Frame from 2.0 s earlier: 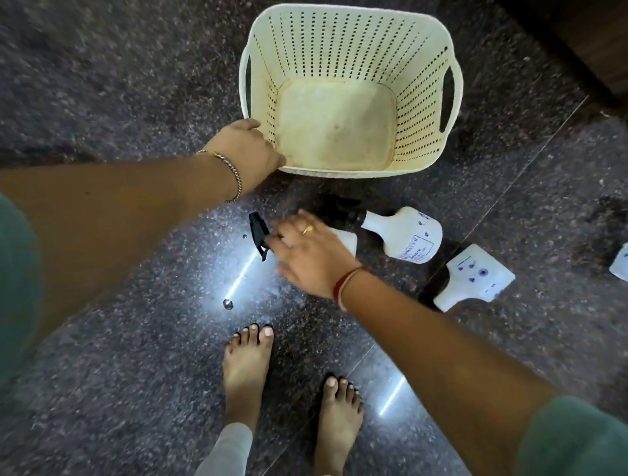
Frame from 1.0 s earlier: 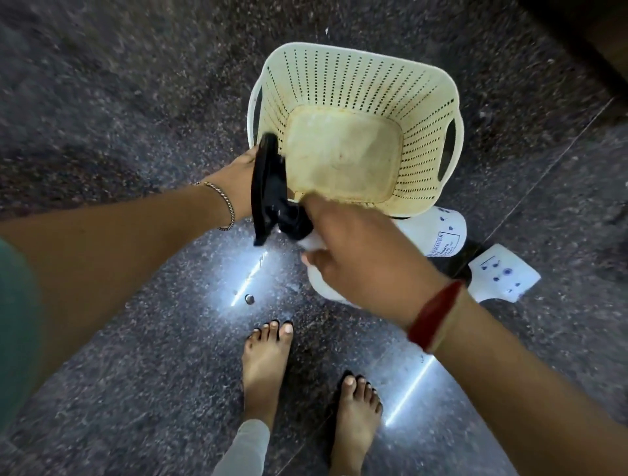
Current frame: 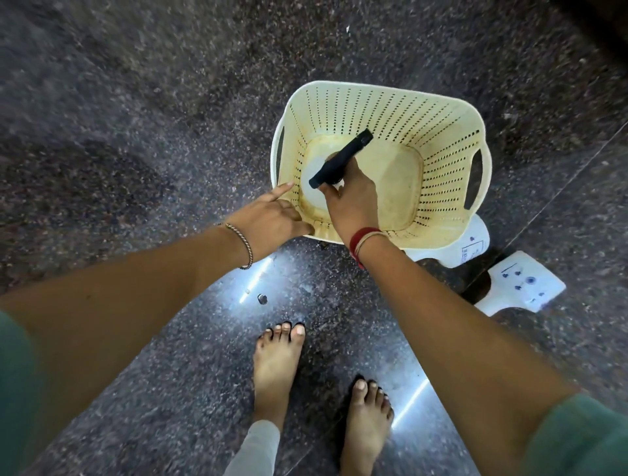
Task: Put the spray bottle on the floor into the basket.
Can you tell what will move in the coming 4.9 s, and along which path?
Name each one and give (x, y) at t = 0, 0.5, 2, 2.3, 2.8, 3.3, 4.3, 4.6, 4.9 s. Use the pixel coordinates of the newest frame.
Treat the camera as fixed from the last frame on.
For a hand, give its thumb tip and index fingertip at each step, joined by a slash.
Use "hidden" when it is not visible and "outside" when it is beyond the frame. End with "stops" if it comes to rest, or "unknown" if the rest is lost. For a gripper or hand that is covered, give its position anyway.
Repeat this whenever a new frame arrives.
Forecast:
cream plastic basket: (380, 167) (356, 213) (350, 217) (350, 216) (347, 221) (356, 222) stops
white spray bottle with black trigger: (329, 177) (300, 224) (304, 230) (304, 230) (304, 230) (304, 230) (309, 234) (311, 234) (305, 234)
white spray bottle with black trigger: (461, 245) (461, 245) (463, 288) (514, 305) (405, 175) (344, 186) (333, 187) (336, 188) (352, 193)
left hand: (281, 225)/(315, 223) (258, 262)/(293, 258) (337, 291)/(369, 267) (333, 293)/(372, 266) (330, 296)/(377, 264) (350, 288)/(344, 259) (311, 234)/(296, 230) (319, 237)/(298, 216) (420, 284)/(427, 232)
right hand: (323, 184)/(330, 160) (294, 236)/(293, 215) (433, 322)/(415, 300) (503, 320)/(533, 316) (404, 175)/(425, 147) (343, 189)/(351, 167) (336, 200)/(336, 172) (333, 208)/(349, 167) (503, 234)/(546, 191)

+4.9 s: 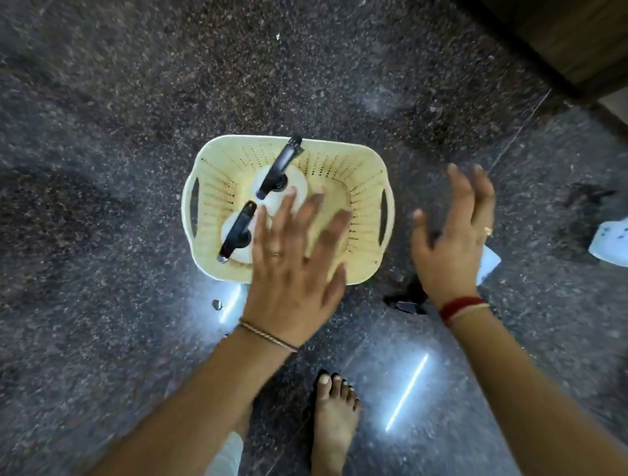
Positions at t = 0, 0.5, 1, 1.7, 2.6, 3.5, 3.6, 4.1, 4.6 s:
white spray bottle with black trigger: (485, 265) (470, 263) (521, 241) (345, 267) (339, 264) (339, 253) stops
white spray bottle with black trigger: (610, 241) (610, 241) (610, 241) (610, 241) (610, 241) (610, 241) (610, 241) (610, 241) outside
left hand: (344, 261)/(341, 209) (382, 264)/(377, 215) (369, 285)/(391, 239) (396, 370)/(392, 360) (350, 256)/(340, 236) (444, 247)/(440, 205) (488, 247)/(493, 207) (573, 261)/(626, 232) (557, 258)/(595, 231)
right hand: (422, 210)/(450, 166) (431, 285)/(420, 264) (482, 249)/(489, 221) (345, 273)/(332, 245) (338, 261)/(331, 246) (393, 269)/(409, 232) (437, 265)/(461, 230) outside (615, 238)/outside

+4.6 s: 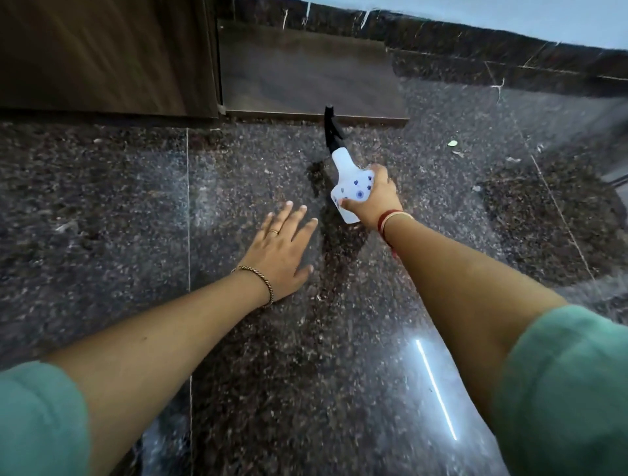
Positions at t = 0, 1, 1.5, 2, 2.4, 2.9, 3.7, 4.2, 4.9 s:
white spray bottle with black trigger: (351, 184) (210, 408) outside outside outside outside (22, 451) (32, 447) (60, 435)
left hand: (311, 261)/(313, 213) (218, 373)/(164, 356) unknown
right hand: (340, 201)/(373, 167) outside/(197, 432) unknown

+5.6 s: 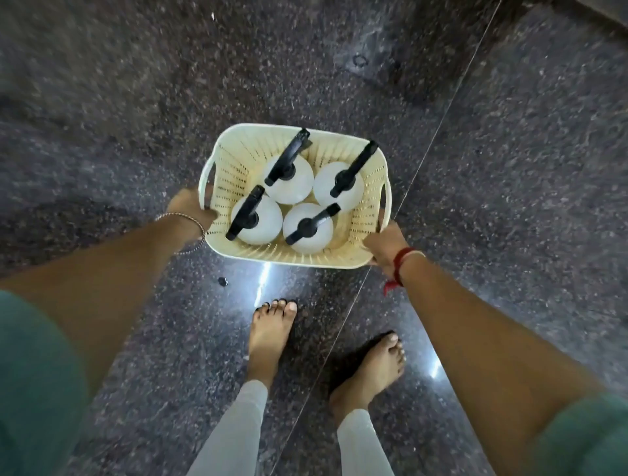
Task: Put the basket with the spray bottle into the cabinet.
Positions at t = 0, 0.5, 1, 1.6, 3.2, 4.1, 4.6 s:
cream plastic basket: (296, 196) (416, 169) outside outside outside outside outside

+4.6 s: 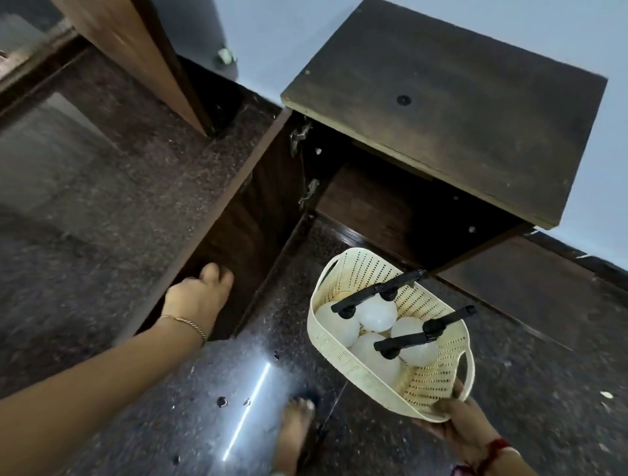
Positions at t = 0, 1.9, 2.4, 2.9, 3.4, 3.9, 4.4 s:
cream plastic basket: (390, 334) (375, 191) (380, 180) (365, 177) stops
dark wooden cabinet door: (231, 240) (255, 167) (255, 167) (255, 167) (255, 167) (255, 167) (241, 249)
left hand: (204, 297)/(225, 266) (325, 185)/(327, 167) (330, 176)/(325, 155) (333, 190)/(323, 166) (218, 225)/(227, 180) (176, 209)/(139, 171) (189, 262)/(196, 229)
right hand: (430, 413)/(424, 377) (407, 231)/(406, 216) (414, 210)/(410, 205) (392, 207)/(421, 189) (216, 225)/(212, 169) (169, 213)/(163, 166) (197, 213)/(213, 221)

